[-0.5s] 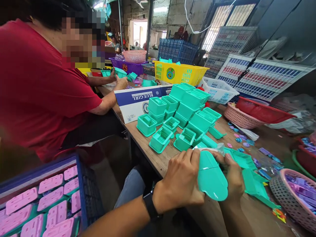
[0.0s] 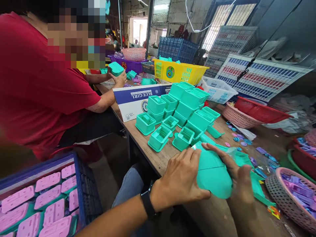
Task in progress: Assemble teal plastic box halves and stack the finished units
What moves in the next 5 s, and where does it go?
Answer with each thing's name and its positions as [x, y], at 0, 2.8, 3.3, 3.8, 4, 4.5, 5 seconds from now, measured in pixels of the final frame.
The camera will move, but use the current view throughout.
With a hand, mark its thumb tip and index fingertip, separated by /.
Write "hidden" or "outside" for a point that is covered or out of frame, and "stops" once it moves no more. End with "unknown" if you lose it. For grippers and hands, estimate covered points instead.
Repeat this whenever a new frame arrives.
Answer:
teal plastic box: [213, 172] [234, 116] [214, 105] [216, 102] stops
teal plastic box: [146, 123] [146, 123] [146, 123] [146, 124] [143, 122] [185, 120] [206, 114]
left hand: [214, 196]/[205, 157] [178, 166]/[182, 142] [140, 119]/[133, 114] [140, 117]/[138, 117] [134, 114]/[132, 116] [177, 114]/[172, 114] [160, 127]/[158, 122]
right hand: [244, 163]/[206, 150] [225, 128]/[241, 121] [215, 107]/[220, 104] unknown

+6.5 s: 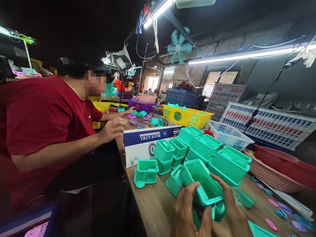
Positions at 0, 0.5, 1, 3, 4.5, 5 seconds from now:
teal plastic box: [201, 183] [181, 136] [180, 139] [182, 137] stops
teal plastic box: [146, 172] [143, 170] [147, 169] [169, 139] stops
teal plastic box: [175, 180] [175, 180] [175, 180] [179, 179] [187, 173] [187, 173]
teal plastic box: [201, 209] [201, 209] [201, 209] [201, 209] [176, 181] [175, 182]
left hand: [203, 209]/[194, 183] [160, 178]/[157, 165] [153, 179]/[139, 159] [173, 149]/[159, 130] [178, 193]/[177, 181] outside/[215, 221]
right hand: [202, 200]/[209, 176] [179, 139]/[185, 135] [179, 139]/[183, 136] [178, 187]/[175, 183] [202, 181]/[195, 176] [234, 218]/[228, 208]

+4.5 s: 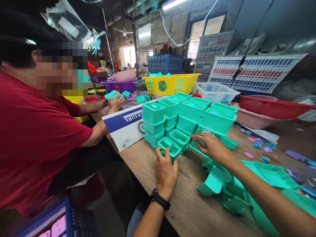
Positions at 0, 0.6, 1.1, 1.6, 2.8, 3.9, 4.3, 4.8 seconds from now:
teal box half with inner compartment: hidden [223, 159] [261, 170] outside outside outside outside outside
shallow teal box half: hidden [315, 216] [315, 216] [315, 216] outside outside outside outside
teal box half with rounded tab: [213, 180] [215, 178] [212, 180] [211, 173] [227, 180] stops
left hand: [173, 158]/[170, 149] [212, 189]/[206, 170] [212, 196]/[209, 178] [214, 182]/[206, 171] outside outside outside outside
right hand: [193, 141]/[187, 139] [221, 162]/[217, 155] [279, 169]/[259, 156] outside outside outside outside outside

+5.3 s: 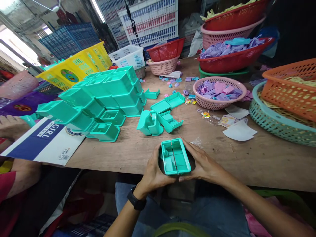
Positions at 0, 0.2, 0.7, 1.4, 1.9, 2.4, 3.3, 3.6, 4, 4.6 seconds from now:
teal box half with inner compartment: [168, 158] [169, 158] [170, 156] [167, 160] [165, 164] [178, 164] [181, 169] [179, 167] [179, 160] [174, 156]
shallow teal box half: [181, 156] [182, 157] [179, 153] [179, 171] [172, 176] [174, 198] [175, 205] [172, 202] [173, 194] [173, 187]
left hand: [178, 176]/[165, 143] [179, 177]/[165, 143] [176, 168]/[167, 143] [180, 186]/[176, 148] [185, 213]/[168, 151] [176, 214]/[170, 158] [202, 212]/[167, 160] [201, 211]/[165, 159] [183, 191]/[165, 157] [175, 180]/[157, 157]
right hand: [179, 184]/[181, 136] [178, 184]/[181, 136] [180, 160]/[183, 145] [171, 175]/[181, 136] [173, 190]/[187, 143] [179, 192]/[181, 153] unknown

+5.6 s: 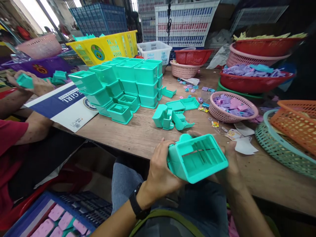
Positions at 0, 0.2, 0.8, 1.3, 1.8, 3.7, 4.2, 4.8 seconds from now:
teal box half with inner compartment: [195, 148] [196, 149] [191, 139] [178, 146] [185, 144] [126, 97] [122, 96] [121, 118]
shallow teal box half: [201, 166] [203, 168] [196, 155] [180, 158] [187, 157] [130, 93] [126, 91] [128, 114]
left hand: [188, 169]/[178, 144] [195, 174]/[179, 144] [194, 167]/[173, 135] [186, 159]/[179, 141] [192, 165]/[181, 136] [122, 118]/[115, 116] [122, 117]/[115, 114] [121, 116]/[116, 113]
right hand: [230, 140]/[193, 138] [249, 153]/[195, 136] [221, 137]/[202, 128] [177, 146]/[174, 139] [192, 136]/[180, 138] [132, 103]/[133, 102] [130, 98]/[128, 98] [139, 115]/[125, 115]

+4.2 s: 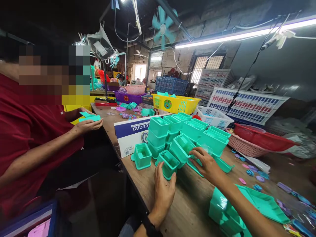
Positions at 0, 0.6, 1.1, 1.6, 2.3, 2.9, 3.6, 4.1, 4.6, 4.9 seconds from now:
teal box half with inner compartment: [181, 150] [177, 178] [177, 195] [207, 115] [185, 109] stops
shallow teal box half: [186, 147] [185, 178] [185, 193] [208, 119] [185, 112] stops
teal box half with rounded tab: [219, 205] [219, 205] [219, 205] [219, 205] [219, 205] [219, 205] [216, 195] [205, 193] stops
teal box half with inner compartment: [232, 223] [232, 223] [232, 223] [232, 223] [232, 223] [232, 223] [247, 235] outside outside outside
shallow teal box half: [268, 206] [268, 206] [268, 206] [268, 206] [268, 206] [268, 206] [268, 206] [268, 206] [256, 199] [274, 234]
left hand: [173, 172]/[164, 162] [182, 179]/[169, 164] [176, 173]/[174, 175] [166, 160]/[166, 156] [95, 104]/[102, 113] [192, 211]/[191, 217] [215, 215]/[223, 211] outside outside outside
right hand: [189, 157]/[186, 155] [206, 195]/[190, 185] [198, 193]/[194, 194] [220, 117]/[220, 119] [186, 107]/[188, 106] [223, 124]/[223, 127] outside outside [254, 199]/[256, 192] unknown

